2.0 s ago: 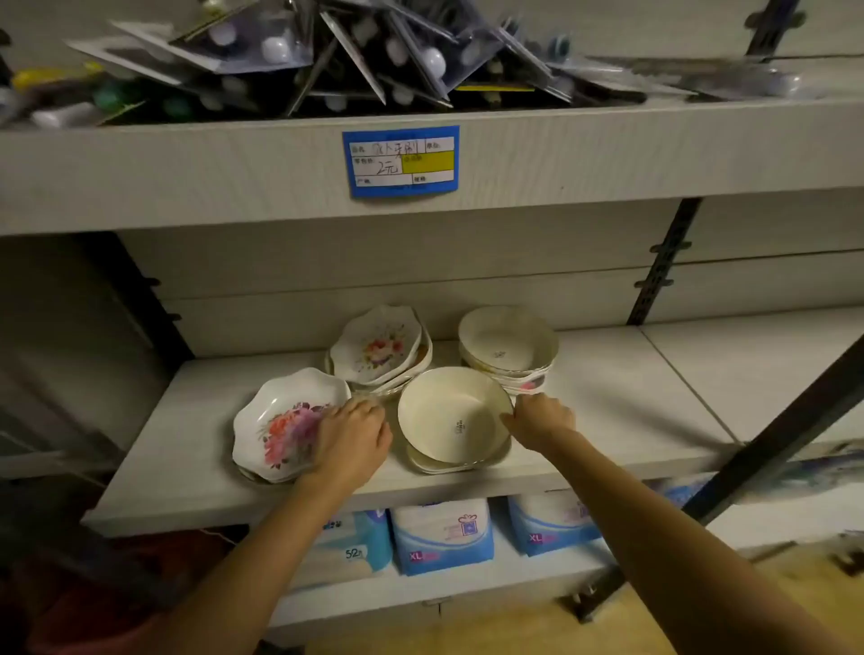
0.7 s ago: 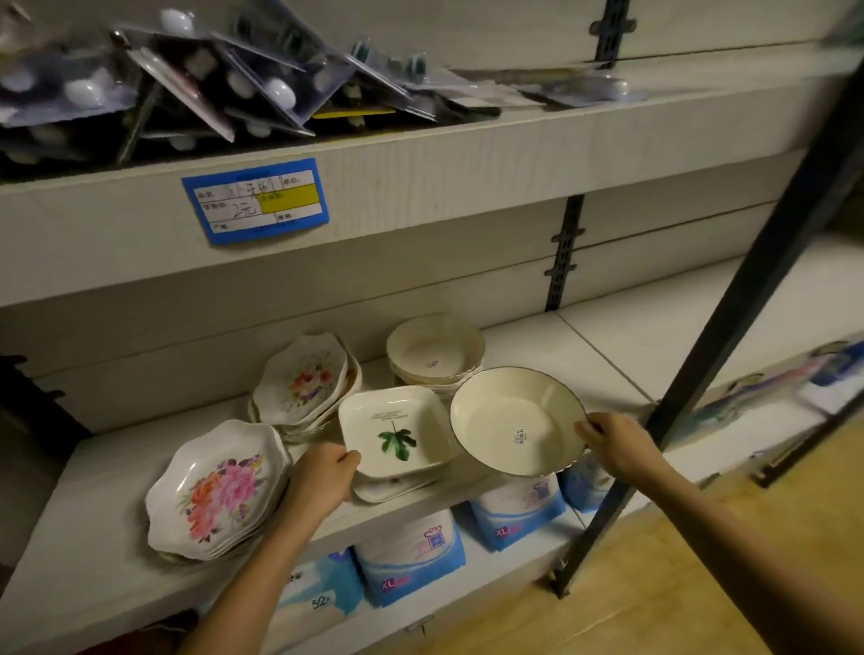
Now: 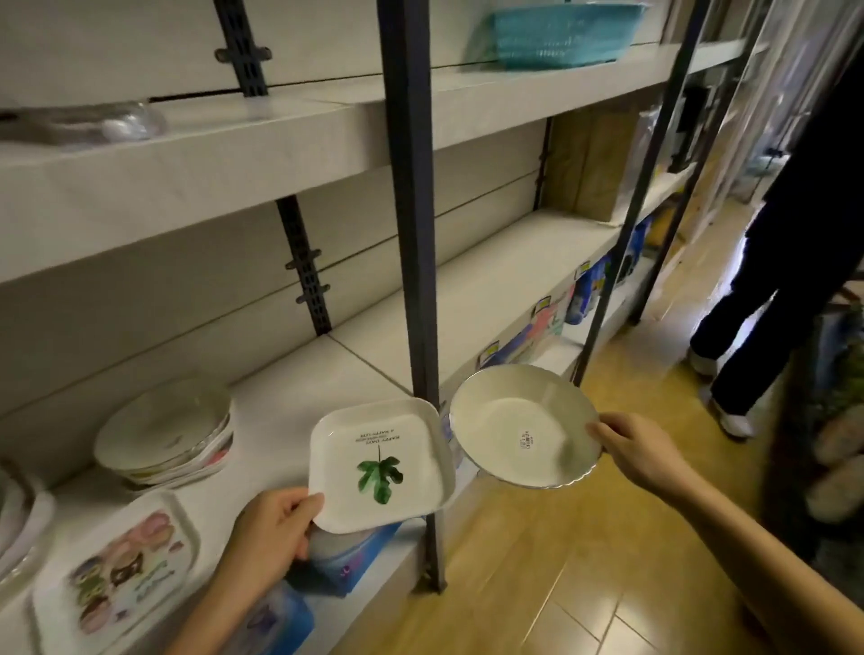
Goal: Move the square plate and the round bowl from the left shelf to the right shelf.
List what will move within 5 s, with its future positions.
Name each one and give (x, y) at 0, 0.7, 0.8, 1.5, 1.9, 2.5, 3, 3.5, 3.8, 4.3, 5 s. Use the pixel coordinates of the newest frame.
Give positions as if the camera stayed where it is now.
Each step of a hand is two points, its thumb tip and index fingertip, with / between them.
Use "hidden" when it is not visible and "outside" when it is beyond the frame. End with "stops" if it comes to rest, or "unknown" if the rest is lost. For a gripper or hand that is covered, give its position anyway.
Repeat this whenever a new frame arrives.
round cream bowl: (525, 425) (630, 324) (620, 312) (512, 262) (492, 267) (463, 276) stops
square plate with green leaf: (381, 465) (528, 364) (523, 351) (442, 298) (415, 309) stops
left hand: (320, 494)/(317, 530) (507, 379)/(508, 402) (504, 364)/(506, 388) (436, 311)/(453, 314) (411, 320)/(426, 323) (431, 307)/(422, 313) (468, 299)/(470, 301) (477, 354)/(451, 372) (439, 444)/(400, 470) (237, 584)/(214, 606) outside
right hand: (590, 422)/(606, 451) (678, 316)/(686, 340) (665, 301)/(670, 323) (545, 245)/(550, 259) (522, 248)/(531, 259) (489, 257)/(500, 263) (498, 250)/(485, 250) (489, 305)/(465, 308) (459, 363)/(434, 366) (320, 454)/(299, 453) (166, 523)/(199, 517)

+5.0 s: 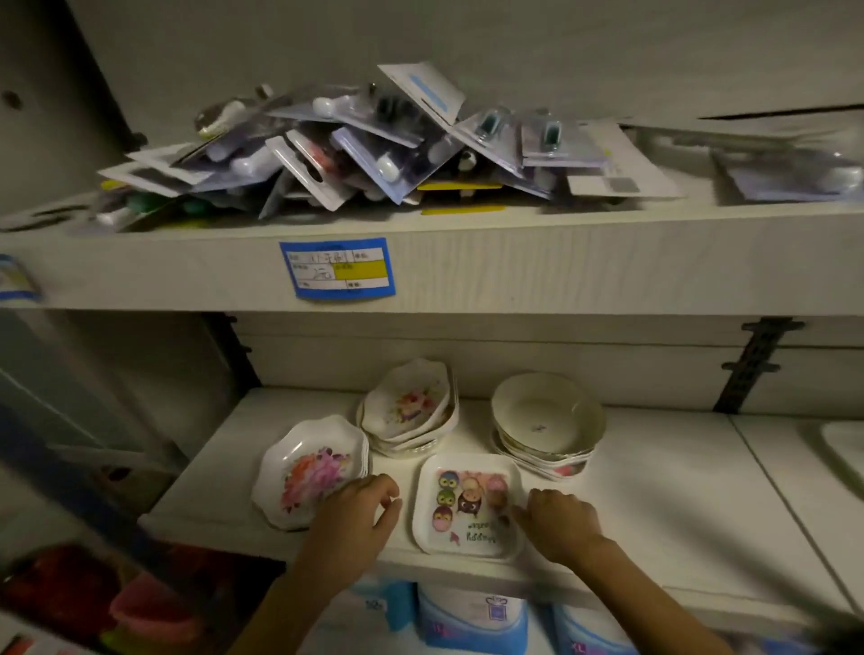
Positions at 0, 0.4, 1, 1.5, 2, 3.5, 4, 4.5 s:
square plate with owls: (467, 505) (469, 505) (607, 539) (651, 550) outside outside outside outside
round cream bowl: (547, 415) (547, 415) (547, 415) (542, 415) (557, 456) outside outside outside
left hand: (402, 488)/(403, 486) (390, 491)/(395, 492) (505, 411)/(489, 447) (500, 414)/(501, 435) (494, 432)/(486, 455) outside outside outside
right hand: (509, 502)/(527, 513) (506, 518)/(520, 521) (680, 564)/(682, 593) (722, 583)/(721, 597) outside outside outside outside

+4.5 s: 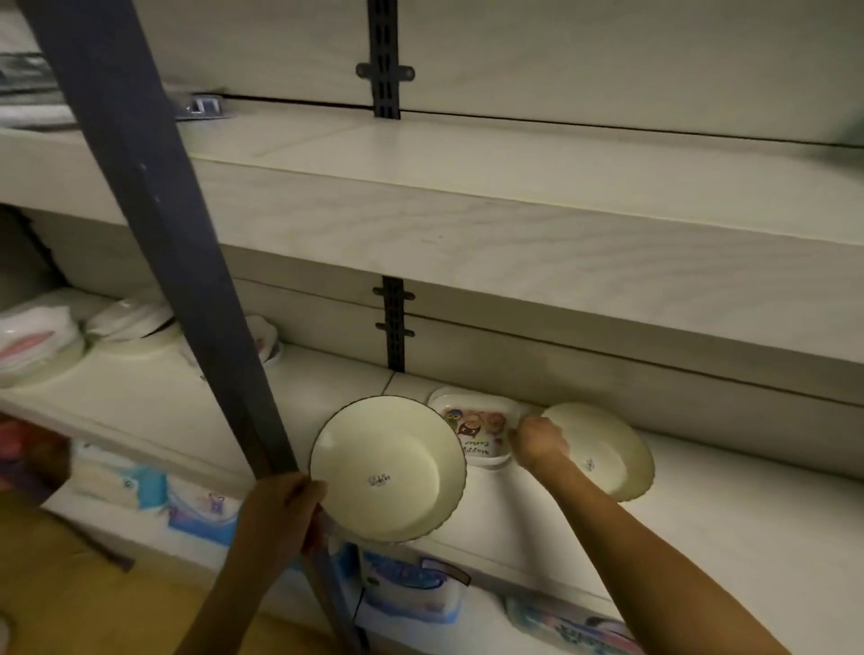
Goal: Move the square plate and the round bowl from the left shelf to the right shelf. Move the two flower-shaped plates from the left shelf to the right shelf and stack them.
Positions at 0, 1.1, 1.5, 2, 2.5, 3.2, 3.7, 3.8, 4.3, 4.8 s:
round cream bowl: (387, 469) (593, 441) stops
left hand: (321, 479)/(320, 513) (546, 434)/(552, 457) (558, 429)/(531, 433) (423, 473)/(408, 489) (161, 534)/(152, 538) (18, 443)/outside (76, 365)/(82, 365) (88, 357)/(96, 358) (94, 343)/(107, 342) (125, 338)/(107, 347)
right hand: (520, 426)/(524, 429) (748, 562)/(746, 538) (720, 537)/(717, 514) (539, 505)/(530, 478) (285, 541)/(290, 510) (128, 449)/(155, 431) (180, 377)/(204, 374) (189, 368)/(214, 372) (233, 358)/(250, 370) (238, 340)/(235, 362)

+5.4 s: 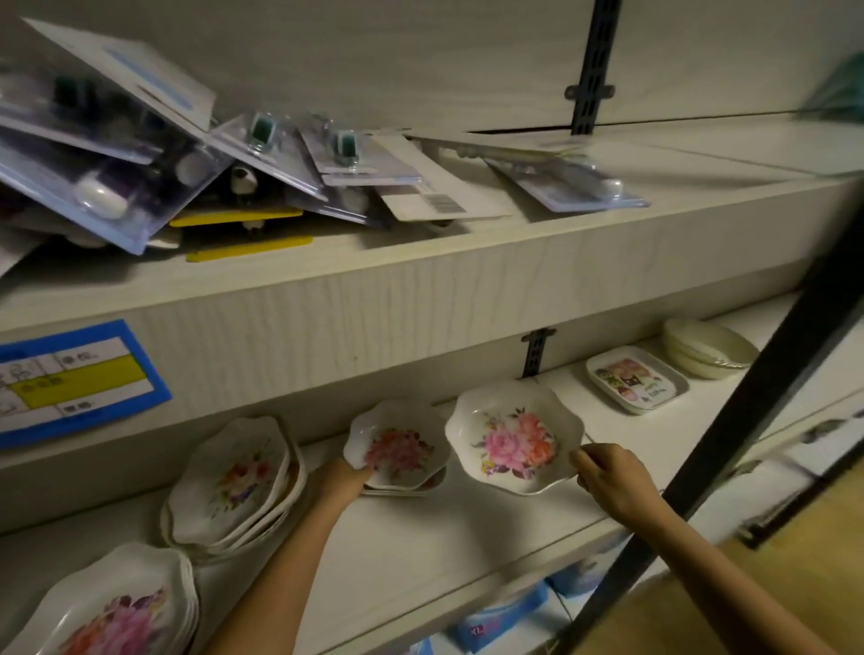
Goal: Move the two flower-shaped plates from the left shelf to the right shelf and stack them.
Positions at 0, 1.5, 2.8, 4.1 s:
flower-shaped plate with pink roses: (514, 436) outside (857, 386) (754, 346)
flower-shaped plate with pink roses: (397, 444) (608, 551) (692, 404) (730, 341)
left hand: (371, 464)/(359, 485) (640, 587)/(624, 618) (737, 396)/(738, 418) (802, 328)/(791, 353)
right hand: (567, 448)/(562, 475) outside outside (838, 324)/(849, 340)

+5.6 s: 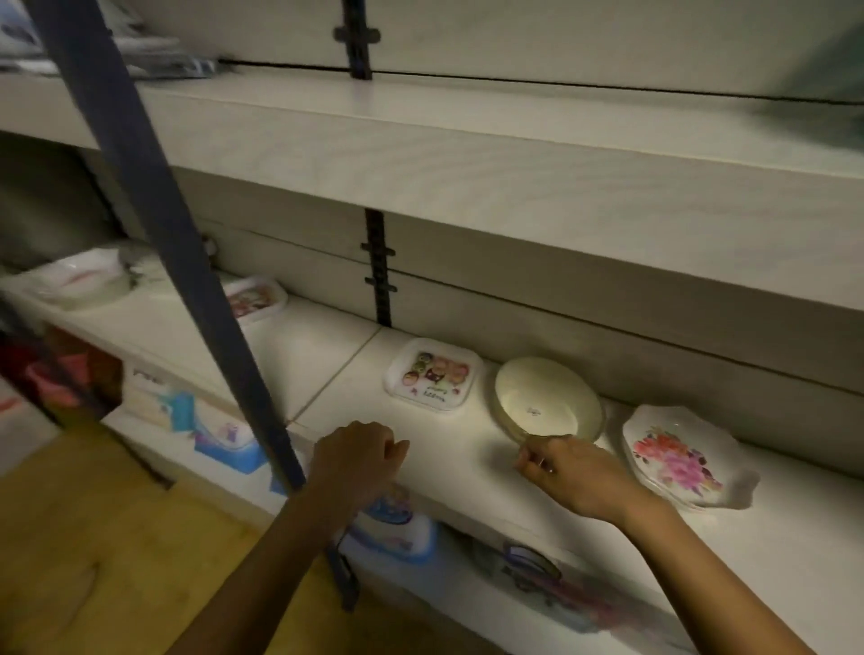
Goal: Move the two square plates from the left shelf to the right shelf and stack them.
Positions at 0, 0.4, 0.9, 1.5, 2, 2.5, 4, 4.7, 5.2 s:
square plate with pink puppies: (252, 300) (252, 300) (252, 300) (252, 300) (252, 300) (234, 296) (139, 346) (110, 547) (228, 596)
square plate with giraffe: hidden hidden hidden hidden hidden (168, 265) (162, 296) (112, 409) (193, 454)
left hand: (412, 433)/(387, 461) (183, 455)/(180, 465) (27, 408)/(31, 421) (76, 302)/(74, 315) (122, 275)/(111, 285) (150, 283)/(130, 286) (152, 282)/(152, 287) (108, 383)/(93, 388) (174, 423)/(169, 432)
right hand: (515, 454)/(519, 466) (291, 454)/(303, 459) (119, 408)/(136, 405) (188, 318)/(202, 330) (227, 309)/(246, 320) (241, 290)/(224, 304) (132, 365)/(131, 370) (108, 621)/(104, 606) outside

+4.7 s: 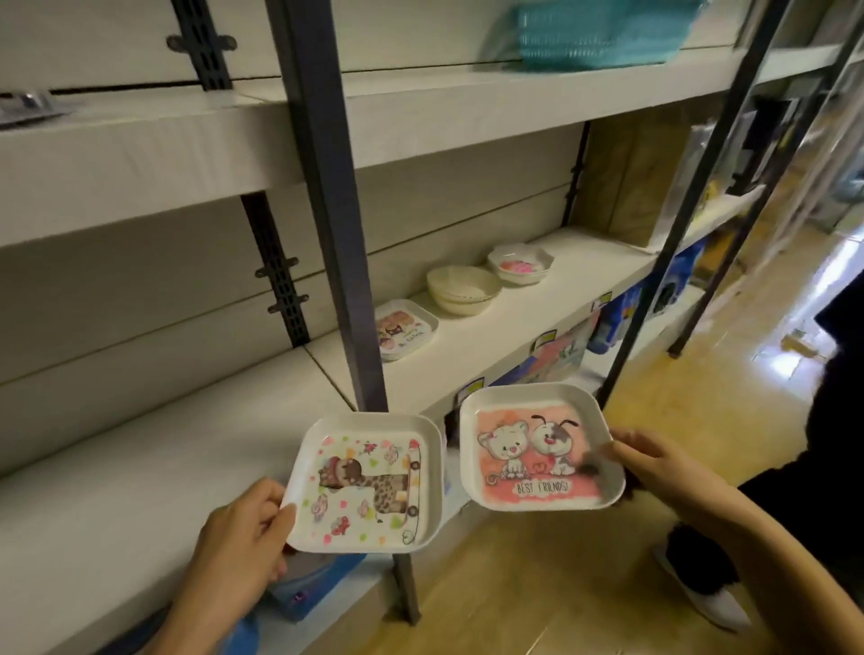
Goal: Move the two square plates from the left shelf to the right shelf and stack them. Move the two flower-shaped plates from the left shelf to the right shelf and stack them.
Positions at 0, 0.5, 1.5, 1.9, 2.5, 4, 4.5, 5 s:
square plate with pink puppies: (540, 447) (597, 370) (462, 273) (417, 301) (429, 293) hidden hidden hidden
square plate with giraffe: (365, 482) (463, 408) (417, 329) (415, 337) (407, 329) (400, 321) stops
left hand: (291, 512)/(296, 522) (416, 429)/(421, 437) (403, 349)/(399, 359) (404, 365)/(413, 369) (397, 353)/(405, 360) (425, 351)/(433, 361) (366, 467)/(365, 494) outside
right hand: (592, 442)/(576, 456) (636, 365)/(631, 376) (478, 262)/(482, 277) (423, 287)/(426, 302) (441, 277)/(459, 283) (469, 310)/(470, 319) (421, 394)/(417, 405) (284, 516)/(271, 516)

